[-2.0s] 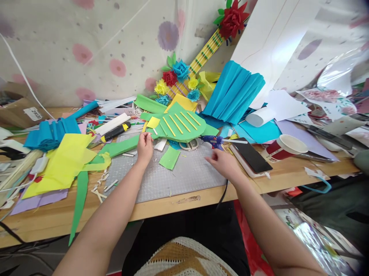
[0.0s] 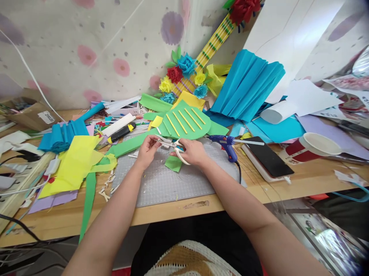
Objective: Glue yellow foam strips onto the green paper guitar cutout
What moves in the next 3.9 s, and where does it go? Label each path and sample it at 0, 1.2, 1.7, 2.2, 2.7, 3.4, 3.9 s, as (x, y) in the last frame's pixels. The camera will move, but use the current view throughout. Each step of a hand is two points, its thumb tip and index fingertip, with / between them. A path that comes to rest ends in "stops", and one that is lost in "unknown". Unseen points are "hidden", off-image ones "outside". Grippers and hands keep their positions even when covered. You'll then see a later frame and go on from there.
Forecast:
small white strip: (160, 141) (160, 143) (160, 141) (160, 142) (154, 141) (167, 144) (169, 146)
left hand: (161, 142)/(158, 141) (164, 144)/(160, 144) (163, 144)/(162, 144) (164, 144)/(164, 146) (155, 138)/(151, 137) (170, 146)/(163, 145) (168, 142)/(167, 144)
right hand: (172, 152)/(179, 148) (172, 154)/(180, 152) (172, 152)/(183, 154) (172, 154)/(182, 154) (179, 155)/(183, 151) (167, 151)/(169, 147) (168, 152)/(169, 149)

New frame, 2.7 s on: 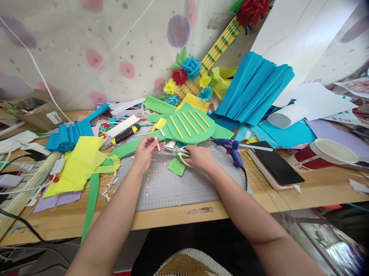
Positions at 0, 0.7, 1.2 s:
small white strip: (157, 143) (171, 146) (172, 148)
left hand: (159, 140)/(155, 139) (174, 149)/(166, 147) (172, 145)/(170, 146)
right hand: (183, 157)/(187, 154) (171, 154)/(173, 149) (171, 155)/(173, 152)

